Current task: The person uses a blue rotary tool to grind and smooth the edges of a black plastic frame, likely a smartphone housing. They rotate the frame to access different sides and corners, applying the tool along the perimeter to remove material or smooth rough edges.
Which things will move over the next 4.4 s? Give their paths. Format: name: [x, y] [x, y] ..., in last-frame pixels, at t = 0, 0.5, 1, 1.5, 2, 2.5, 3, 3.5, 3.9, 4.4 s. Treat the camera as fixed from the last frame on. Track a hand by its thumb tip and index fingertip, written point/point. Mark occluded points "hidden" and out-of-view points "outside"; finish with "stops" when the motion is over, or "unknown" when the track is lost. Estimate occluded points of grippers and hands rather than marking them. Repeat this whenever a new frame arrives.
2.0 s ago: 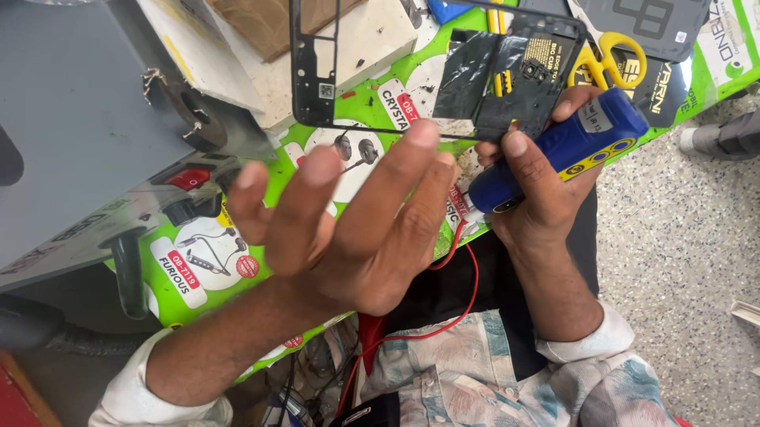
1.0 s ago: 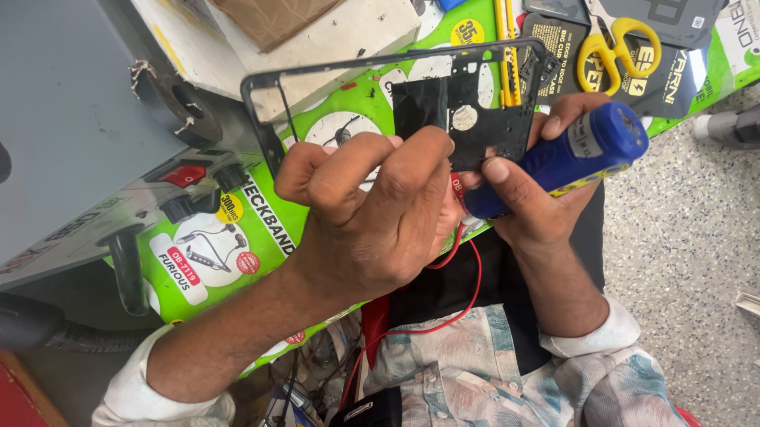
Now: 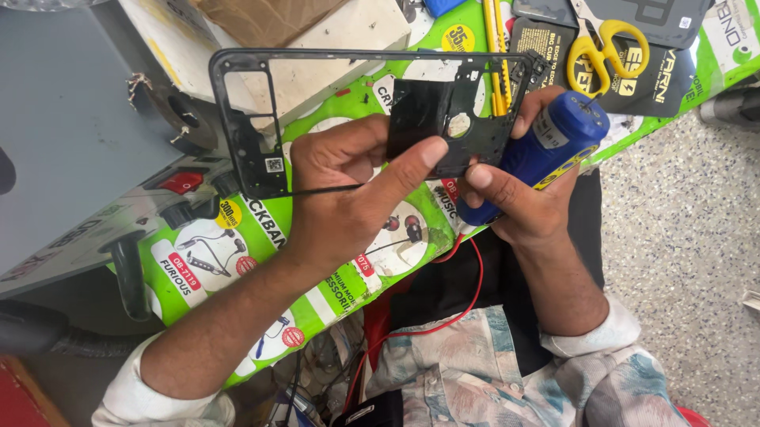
black plastic phone frame: [394, 116] [347, 79] [427, 179] [353, 86] [344, 108] [362, 123] [359, 124] [356, 112] stops
blue rotary tool: [540, 154] [468, 173] [462, 181] [459, 183] [447, 191] [448, 189] [448, 187] [456, 181] [460, 182] [462, 180]
left hand: [433, 154]/[441, 146] [380, 104]/[384, 105] [405, 144]/[415, 120] [399, 116]/[404, 93] [388, 134]/[393, 112] [401, 148]/[415, 117] [398, 147]/[414, 115] [387, 140]/[410, 115] [385, 141]/[405, 126] [389, 143]/[409, 128]
right hand: [476, 169]/[523, 132] [456, 173]/[458, 95] [461, 200]/[429, 139] [459, 207]/[429, 147] [447, 218]/[423, 168] [441, 210]/[417, 160] [447, 210]/[417, 161] [457, 200]/[429, 153] [461, 201]/[428, 134] [464, 200]/[431, 142]

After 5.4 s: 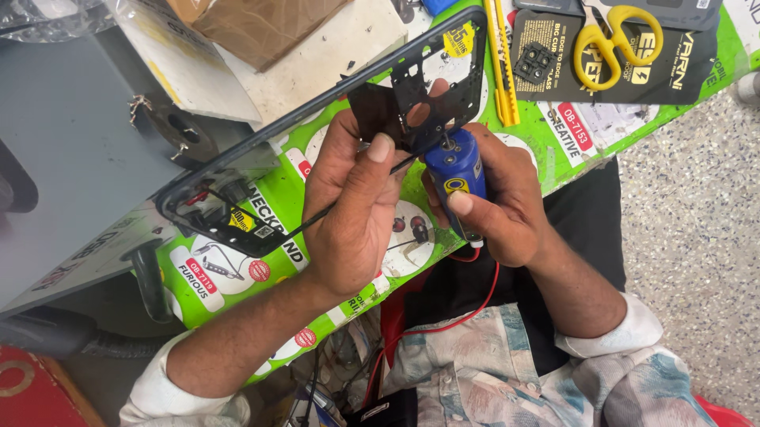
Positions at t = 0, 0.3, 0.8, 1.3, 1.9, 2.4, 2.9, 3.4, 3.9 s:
black plastic phone frame: [350, 121] [348, 120] [344, 105] [342, 107] [349, 138] [393, 191] [351, 130] [347, 136] [363, 164]
blue rotary tool: [457, 180] [457, 181] [469, 179] [467, 183] [474, 176] [471, 180] [474, 177] [466, 174] [468, 173]
left hand: [379, 143]/[400, 127] [378, 147]/[399, 121] [369, 143]/[388, 128] [368, 141]/[386, 132] [379, 151]/[397, 123] [390, 158]/[412, 141] [370, 137]/[397, 115] [364, 137]/[388, 115] [378, 149]/[390, 128]
right hand: [455, 202]/[434, 155] [452, 196]/[428, 149] [464, 196]/[435, 137] [467, 201]/[439, 143] [475, 194]/[446, 150] [472, 191]/[447, 160] [473, 194]/[444, 153] [468, 188]/[439, 151] [472, 188]/[437, 150]

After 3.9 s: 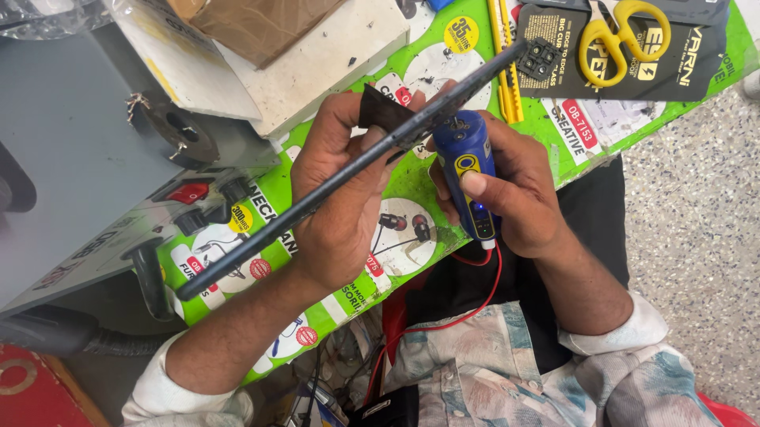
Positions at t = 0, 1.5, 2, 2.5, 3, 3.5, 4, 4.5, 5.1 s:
black plastic phone frame: [362, 160] [323, 94] [326, 62] [331, 61] [336, 58] [337, 76] [334, 62] [334, 75] [371, 219]
blue rotary tool: [468, 170] [473, 177] [454, 193] [446, 199] [449, 194] [454, 193] [454, 189] [459, 182] [452, 159]
left hand: [377, 145]/[389, 124] [416, 142]/[400, 112] [391, 129]/[390, 127] [393, 134]/[392, 128] [395, 136]/[392, 122] [405, 149]/[404, 142] [397, 126]/[393, 131] [403, 130]/[404, 126] [388, 197]/[391, 176]
right hand: [472, 185]/[437, 146] [472, 190]/[439, 146] [455, 219]/[424, 167] [449, 225]/[420, 176] [447, 221]/[423, 173] [447, 216]/[423, 168] [452, 211]/[431, 167] [461, 196]/[437, 156] [408, 174]/[431, 135]

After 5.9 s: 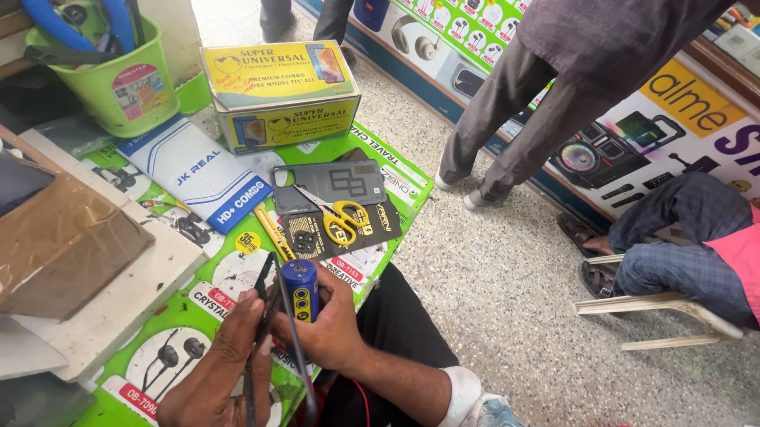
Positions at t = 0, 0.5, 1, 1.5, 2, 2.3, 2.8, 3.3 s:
black plastic phone frame: [273, 338] [317, 309] [316, 312] [320, 311] [293, 310] [277, 321] [248, 315] [201, 294]
blue rotary tool: [300, 294] [337, 271] [339, 269] [334, 266] [328, 262] [324, 269] stops
left hand: [259, 335]/[252, 301] [298, 312]/[291, 271] [298, 317]/[293, 273] [275, 322]/[269, 272] [262, 322]/[244, 276] [255, 326]/[237, 279] [261, 317]/[255, 287] [247, 313]/[252, 285]
right hand: [269, 318]/[278, 288] [303, 288]/[314, 255] [303, 290]/[318, 247] [292, 278]/[312, 248] [289, 274]/[310, 238] [287, 282]/[302, 247] [286, 284]/[301, 249] [289, 287]/[297, 251]

